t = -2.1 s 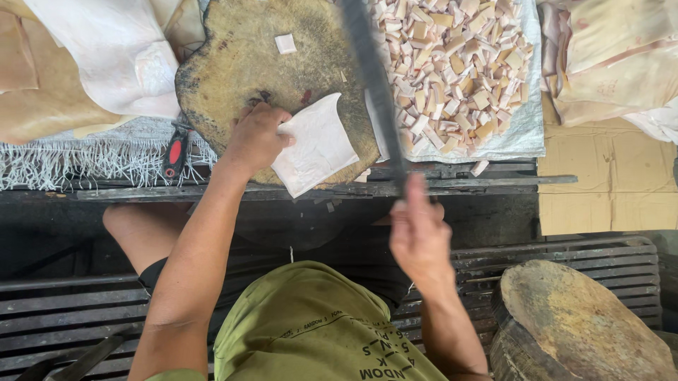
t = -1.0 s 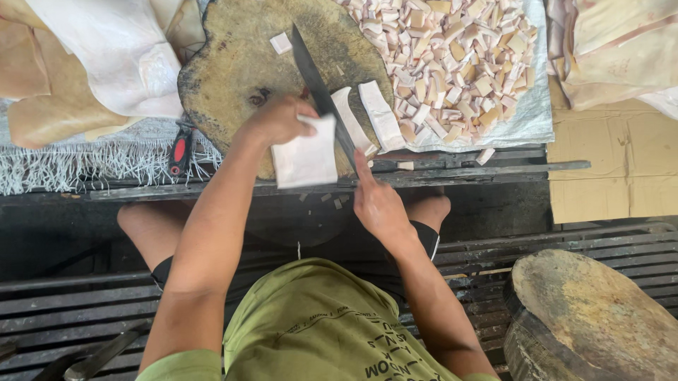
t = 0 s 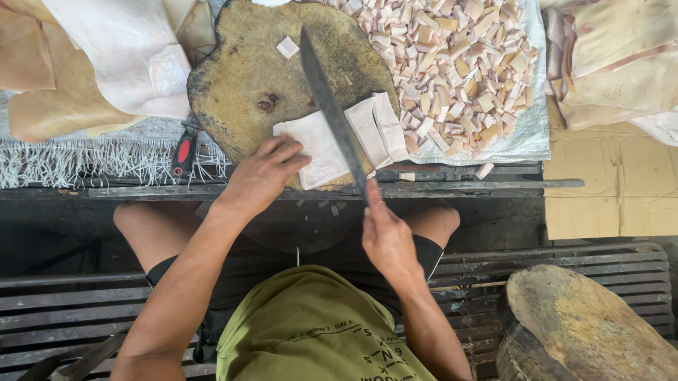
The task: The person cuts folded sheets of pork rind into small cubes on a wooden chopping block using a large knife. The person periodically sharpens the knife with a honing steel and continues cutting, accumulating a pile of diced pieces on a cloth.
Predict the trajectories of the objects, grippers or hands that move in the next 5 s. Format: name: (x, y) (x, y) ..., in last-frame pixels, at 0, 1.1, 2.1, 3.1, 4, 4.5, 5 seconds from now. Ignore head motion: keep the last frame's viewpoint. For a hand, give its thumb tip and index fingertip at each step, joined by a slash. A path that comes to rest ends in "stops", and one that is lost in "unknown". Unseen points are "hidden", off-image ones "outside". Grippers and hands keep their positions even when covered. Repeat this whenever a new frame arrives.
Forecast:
large machete-style knife: (336, 119) (323, 128) (349, 134) (466, 152) (463, 148) (411, 136) (494, 122)
square slab of pork rind: (316, 148) (313, 151) (318, 165) hidden hidden hidden hidden
left hand: (281, 175)/(306, 159) (293, 163)/(300, 154) (298, 175)/(313, 152) (332, 106)/(341, 81) (417, 122)/(420, 112) (350, 163)/(346, 144) (329, 177)/(330, 152)
right hand: (370, 215)/(379, 179) (368, 221)/(369, 187) (381, 221)/(386, 185) (440, 220)/(462, 194) (439, 219)/(461, 195) (408, 223)/(426, 190) (430, 229)/(462, 206)

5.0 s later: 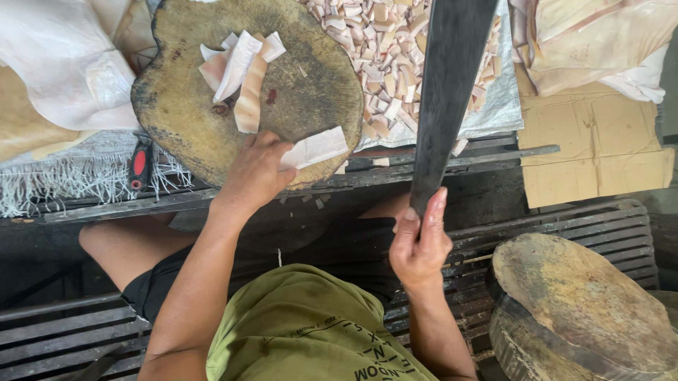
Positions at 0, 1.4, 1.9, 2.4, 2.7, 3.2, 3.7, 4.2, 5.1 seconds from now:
large machete-style knife: (447, 95) (361, 103) (367, 98) (368, 105) (321, 139) (341, 133) (393, 119) (367, 127) (343, 139)
pork rind strip: (237, 66) (237, 66) (237, 66) (237, 66) (237, 66) (246, 64) (276, 93) (316, 158) (325, 158)
left hand: (292, 173)/(290, 147) (306, 168)/(299, 145) (309, 168)/(299, 142) (305, 171)/(292, 147) (299, 169)/(287, 143) (231, 99)/(216, 70) (271, 95)/(275, 86) (295, 161)/(293, 151) (304, 173)/(302, 157)
right hand: (399, 213)/(426, 186) (389, 224)/(402, 191) (389, 223)/(401, 192) (382, 231)/(397, 201) (367, 233)/(371, 194) (383, 206)/(388, 174) (397, 192)/(407, 162) (384, 215)/(395, 181) (378, 222)/(388, 191)

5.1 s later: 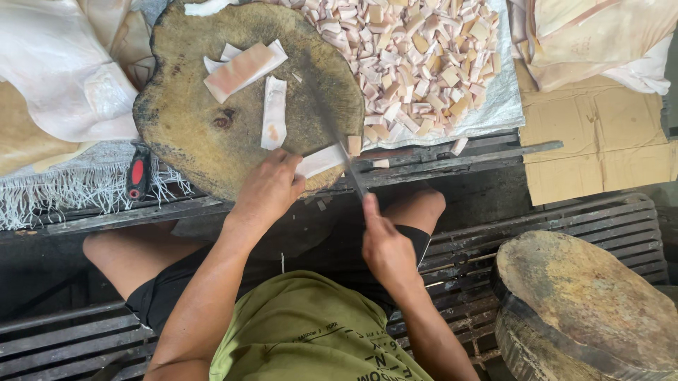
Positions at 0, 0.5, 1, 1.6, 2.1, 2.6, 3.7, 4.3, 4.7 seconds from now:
large machete-style knife: (337, 143) (333, 138) (327, 144) (349, 132) (360, 124) (388, 100) (407, 101) (320, 151) (367, 108)
pork rind strip: (274, 112) (274, 112) (274, 112) (271, 110) (267, 105) (313, 155) (309, 158) (307, 159) (305, 163)
left hand: (300, 178)/(297, 162) (309, 173)/(304, 160) (311, 167)/(304, 157) (297, 160)/(280, 136) (261, 138)/(251, 111) (288, 179)/(294, 146) (293, 178)/(293, 161) stops
right hand: (376, 225)/(384, 193) (374, 230)/(376, 196) (373, 237)/(373, 201) (378, 236)/(388, 200) (390, 208)/(395, 177) (403, 209)/(419, 176) (390, 221)/(406, 191) (371, 232)/(373, 199) (376, 237)/(389, 207)

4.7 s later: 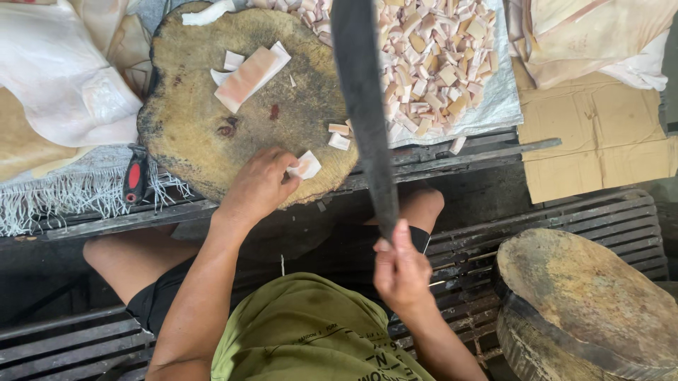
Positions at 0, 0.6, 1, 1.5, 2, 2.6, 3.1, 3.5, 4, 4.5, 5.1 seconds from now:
large machete-style knife: (367, 111) (301, 154) (295, 179) (392, 116) (387, 128) (421, 100) (384, 108) (404, 114) (393, 114) (367, 118) (307, 185)
wide tan pork rind strip: (247, 78) (247, 78) (247, 78) (260, 75) (312, 139) (313, 163) (317, 164) (321, 162) (316, 167) (314, 170) (307, 171)
left hand: (296, 178)/(292, 163) (296, 188)/(291, 165) (228, 123)/(218, 112) (254, 111)/(237, 83) (295, 150)/(299, 138) (289, 167)/(289, 155) (293, 165)/(295, 154) (295, 165)/(295, 157) (300, 165)/(299, 160) (300, 166)/(296, 157) (190, 111)/(178, 93)
right hand: (377, 240)/(389, 210) (360, 247)/(358, 213) (367, 258)/(366, 223) (406, 187)/(415, 159) (393, 211)/(403, 180) (397, 227)/(417, 201) (385, 233)/(398, 202) (394, 234)/(412, 208) (388, 240)/(400, 212) (385, 249)/(393, 217) (379, 253)/(374, 223)

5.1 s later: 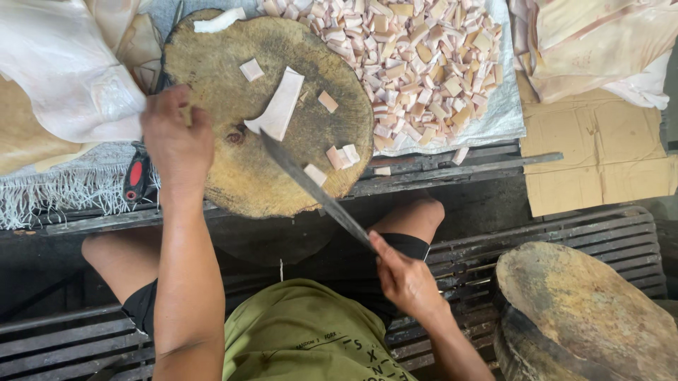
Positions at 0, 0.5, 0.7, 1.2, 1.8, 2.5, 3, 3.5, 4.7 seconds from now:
large machete-style knife: (314, 188) (382, 119) (363, 133) (327, 153) (337, 141) (394, 113) (382, 117) (302, 170) (304, 83)
flared white pork rind strip: (279, 106) (302, 115) (314, 166) (305, 175) (297, 179) (301, 175) (296, 178) (288, 179) hidden
left hand: (203, 111)/(192, 93) (292, 143)/(288, 121) (298, 186)/(301, 161) (282, 207)/(284, 182) (271, 206)/(281, 186) (280, 201)/(289, 181) (286, 198)/(287, 185) (266, 192)/(264, 189) (270, 134)/(268, 111)
right hand: (383, 259)/(379, 229) (402, 201)/(407, 169) (382, 222)/(392, 190) (376, 241)/(381, 207) (380, 244)/(387, 213) (379, 243)/(393, 216) (375, 246)/(388, 218) (366, 261)/(366, 227) (353, 153)/(348, 115)

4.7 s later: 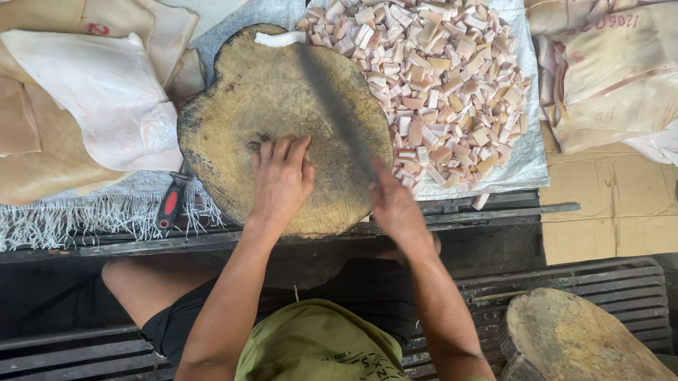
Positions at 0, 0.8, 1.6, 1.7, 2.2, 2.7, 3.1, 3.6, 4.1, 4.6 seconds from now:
large machete-style knife: (341, 116) (219, 101) (243, 84) (286, 81) (410, 151) (402, 152) (489, 142) (353, 171) (594, 231) (373, 160)
large white pork rind sheet: (111, 101) (83, 86) (75, 121) (124, 140) (310, 147) (352, 133) (398, 117) (327, 169) (318, 172) (305, 186)
left hand: (303, 160)/(305, 138) (142, 137)/(107, 122) (112, 133)/(119, 115) (161, 152)/(168, 121) (289, 158)/(269, 131) (355, 138)/(353, 118) (372, 85)/(360, 61) (266, 161)/(255, 158) (259, 173)/(247, 172) (249, 182)/(240, 176)
right hand: (381, 185)/(380, 150) (259, 175)/(260, 136) (275, 167)/(279, 127) (309, 172)/(316, 130) (403, 234)/(417, 201) (402, 229)/(414, 197) (458, 232)/(482, 202) (384, 259)/(388, 231) (471, 275)/(518, 271) (394, 261)/(404, 230)

